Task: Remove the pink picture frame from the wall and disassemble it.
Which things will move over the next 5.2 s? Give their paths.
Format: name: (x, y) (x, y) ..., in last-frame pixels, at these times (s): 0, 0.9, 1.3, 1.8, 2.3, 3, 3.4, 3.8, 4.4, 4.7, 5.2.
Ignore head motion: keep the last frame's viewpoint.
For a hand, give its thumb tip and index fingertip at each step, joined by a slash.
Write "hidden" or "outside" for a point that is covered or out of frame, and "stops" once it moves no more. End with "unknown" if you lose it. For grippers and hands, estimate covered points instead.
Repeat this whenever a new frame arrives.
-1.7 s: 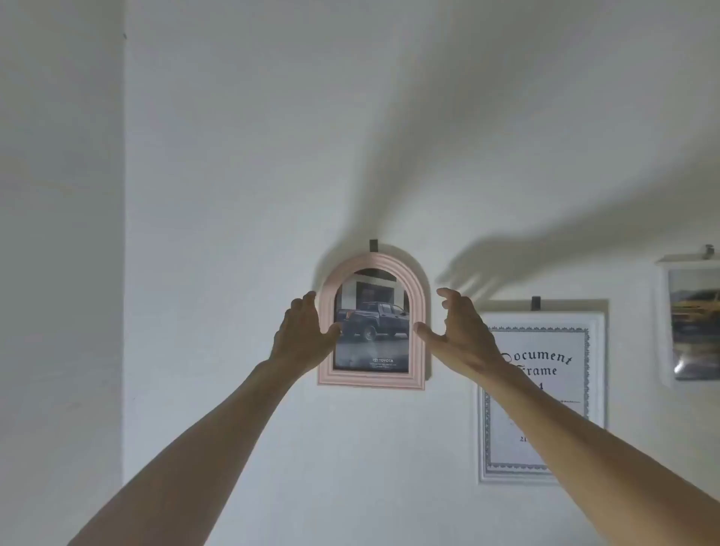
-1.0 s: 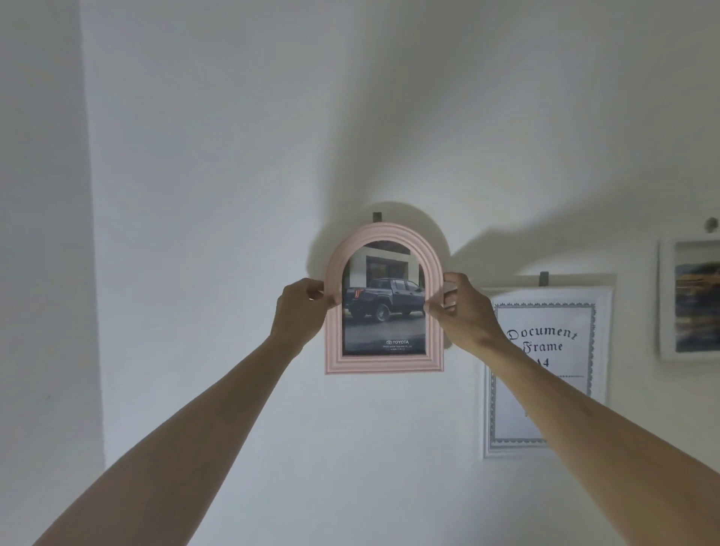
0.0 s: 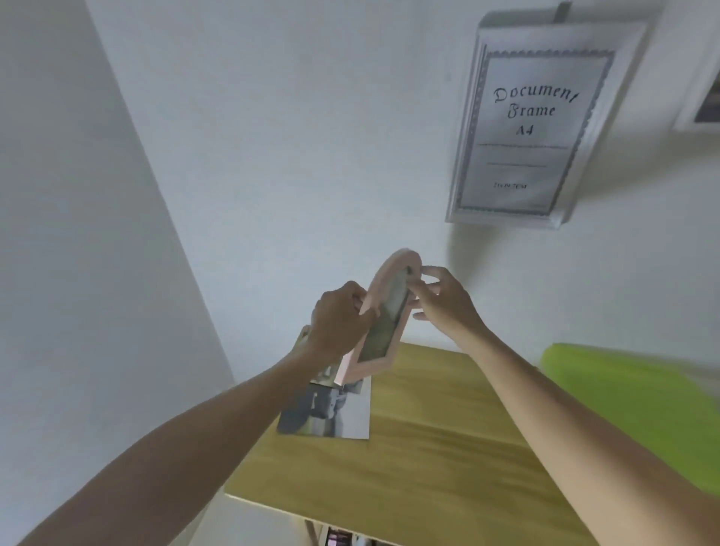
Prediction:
pink arched picture frame: (382, 316) (377, 350) (368, 348) (357, 374) (366, 363) (398, 387) (384, 393) (395, 399) (410, 410) (407, 415) (408, 415)
brown arched backing board: hidden (376, 350) (367, 347) (364, 376) (368, 361) (433, 395) (478, 408) (488, 409) (499, 409) stops
arched dark pickup picture with stained white back: (385, 315) hidden hidden hidden hidden (377, 389) (377, 400) (386, 407) (402, 420) (403, 426) (409, 429)
left hand: (377, 305)/(367, 301) (339, 324)/(347, 299) (336, 326)/(343, 310) (326, 351)/(329, 339) (330, 345)/(329, 334) (362, 384)/(362, 354) (358, 389)/(357, 361) (371, 396)/(365, 369) (382, 405)/(376, 379) (377, 412)/(369, 390) (389, 424)/(376, 405)
right hand: (410, 274)/(417, 270) (431, 316)/(418, 298) (400, 310)/(395, 282) (386, 320)/(388, 308) (399, 365)/(405, 352) (469, 419)/(475, 393) (518, 424)/(523, 404) (485, 418)/(496, 403) (457, 426)/(453, 418) (454, 434)/(447, 415) (425, 433)/(441, 430)

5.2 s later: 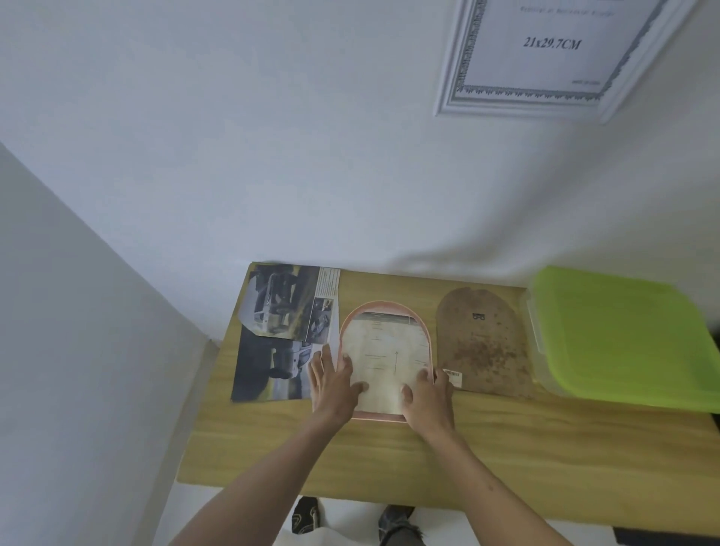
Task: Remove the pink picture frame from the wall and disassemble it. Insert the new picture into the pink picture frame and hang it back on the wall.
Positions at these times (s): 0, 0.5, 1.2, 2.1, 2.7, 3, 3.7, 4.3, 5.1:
arched dark pickup picture with stained white back: (385, 362) (394, 345) (501, 440) (576, 459) (595, 455) stops
arched silver truck brochure picture: (288, 302) (288, 302) (288, 302) (288, 302) (288, 302) (288, 302) (288, 302) (280, 292) (369, 297)
left hand: (364, 380)/(349, 357) (373, 374)/(360, 343) (466, 434)/(465, 429) (569, 490)/(558, 451) (497, 421)/(480, 391) (387, 370)/(375, 348) (265, 327)/(270, 312) (268, 304)/(266, 299) (320, 304)/(323, 271)
right hand: (406, 385)/(422, 375) (413, 361)/(422, 354) (558, 460)/(558, 456) (616, 480)/(617, 454) (538, 430)/(544, 407) (428, 376)/(436, 356) (297, 334)/(302, 312) (296, 311)/(285, 300) (403, 301)/(414, 286)

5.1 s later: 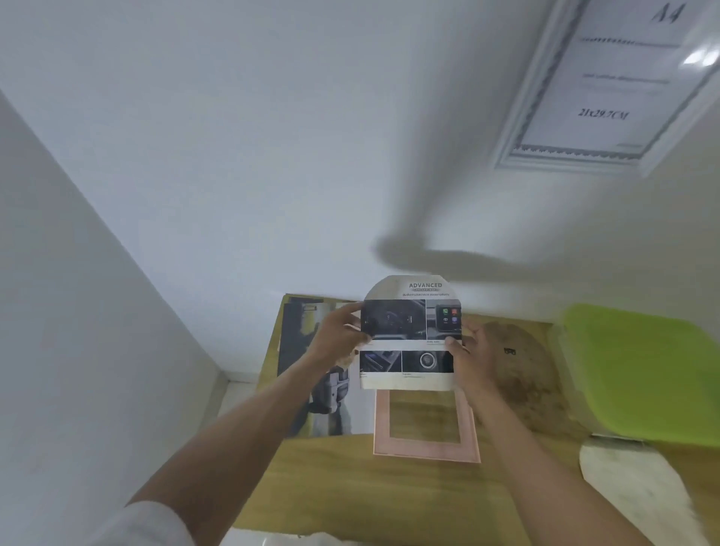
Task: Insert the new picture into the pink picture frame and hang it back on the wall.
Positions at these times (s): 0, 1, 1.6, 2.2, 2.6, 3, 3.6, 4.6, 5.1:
brown arched backing board: (519, 377) (519, 377) (519, 377) (517, 377) (498, 362) (428, 378) (424, 398) (420, 407) (419, 406)
arched silver truck brochure picture: (411, 333) (422, 398) (428, 395) (430, 395) (430, 395) hidden hidden hidden hidden
left hand: (369, 340)/(370, 308) (387, 381)/(385, 367) (456, 369)/(449, 350) (511, 387)/(487, 372) (457, 367)/(464, 347) (391, 406)/(394, 376) (380, 427)/(379, 393) (388, 411)/(404, 348) (403, 421)/(403, 352)
right hand: (448, 339)/(458, 324) (457, 396)/(463, 376) (506, 392)/(516, 377) (537, 417)/(558, 400) (538, 395)/(549, 377) (473, 422)/(482, 388) (467, 445)/(475, 410) (464, 446)/(435, 357) (462, 444)/(437, 360)

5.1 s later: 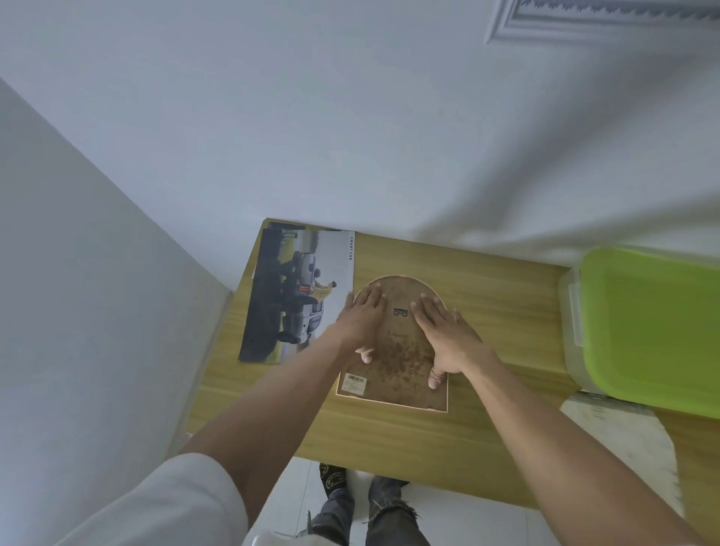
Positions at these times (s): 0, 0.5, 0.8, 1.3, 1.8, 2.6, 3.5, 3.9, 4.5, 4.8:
pink arched picture frame: (395, 343) (399, 346) (406, 334) (418, 310) (460, 226) hidden hidden hidden hidden hidden
brown arched backing board: (395, 343) (398, 347) (406, 336) (421, 317) hidden hidden hidden hidden hidden hidden
left hand: (371, 357)/(381, 288) (361, 339)/(347, 304) (357, 330)/(349, 310) (388, 303)/(411, 300) (422, 183)/(334, 83) unknown
right hand: (430, 385)/(418, 298) (440, 354)/(439, 342) (450, 336)/(455, 321) (428, 227)/(436, 205) (646, 157)/(691, 50) unknown

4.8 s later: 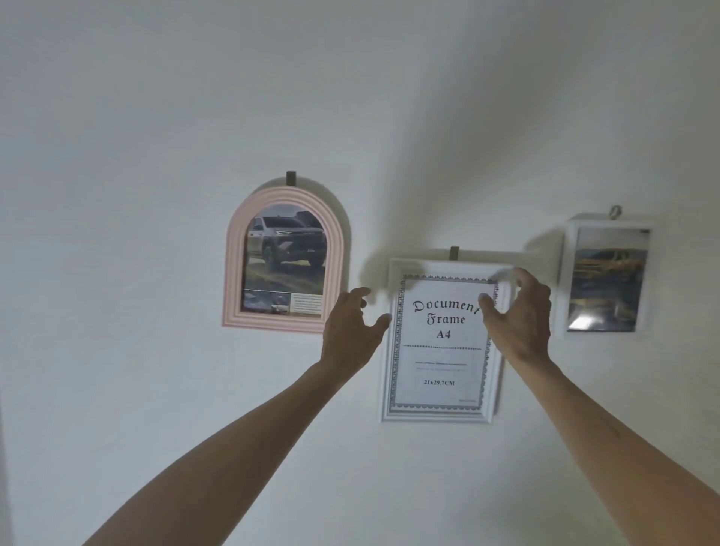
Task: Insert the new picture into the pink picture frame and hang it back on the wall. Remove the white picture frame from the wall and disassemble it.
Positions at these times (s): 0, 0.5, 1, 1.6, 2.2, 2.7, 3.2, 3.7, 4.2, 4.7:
white rectangular document frame: (444, 341) (442, 342) (427, 371) outside outside outside outside outside stops
white "Document Frame A4" paper sheet: (444, 341) (443, 342) (426, 371) outside hidden hidden hidden hidden hidden hidden
left hand: (389, 314)/(370, 289) (396, 337)/(389, 320) (371, 366)/(367, 350) outside outside outside outside outside outside outside
right hand: (484, 297)/(506, 276) (494, 336)/(500, 315) (482, 359)/(487, 336) outside/(402, 512) outside outside outside outside outside outside

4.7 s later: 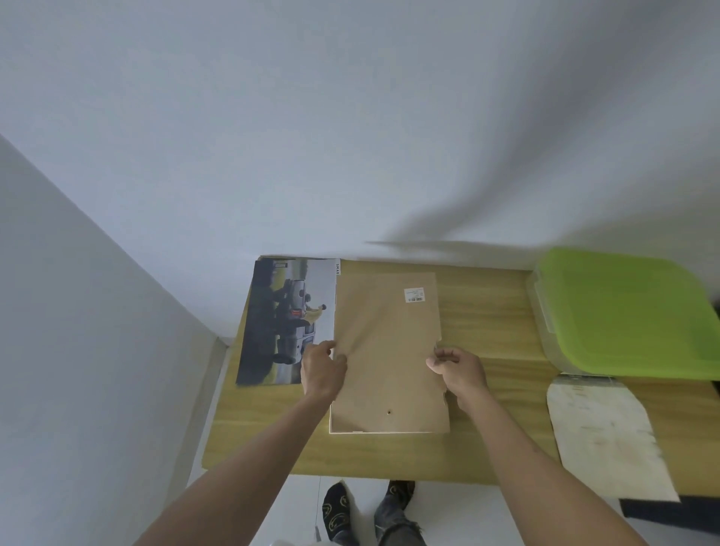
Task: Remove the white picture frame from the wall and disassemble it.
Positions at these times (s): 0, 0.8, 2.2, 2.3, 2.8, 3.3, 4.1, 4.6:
brown rectangular backing board: (388, 351) (494, 343) (502, 339) stops
white "Document Frame A4" paper sheet: hidden (390, 354) (387, 358) (386, 358) (387, 361) (407, 355) (529, 457) (625, 452)
left hand: (339, 354)/(338, 345) (449, 358)/(450, 348) (371, 394)/(345, 346) (370, 393)/(346, 346) (348, 377)/(349, 348) (366, 370)/(346, 360) (457, 429)/(459, 408) (541, 431)/(531, 417)
right hand: (427, 362)/(431, 357) (526, 365)/(526, 351) (413, 385)/(441, 362) (410, 383)/(437, 362) (420, 370)/(439, 360) (437, 380)/(443, 371) (624, 400)/(602, 374) (694, 451)/(686, 435)

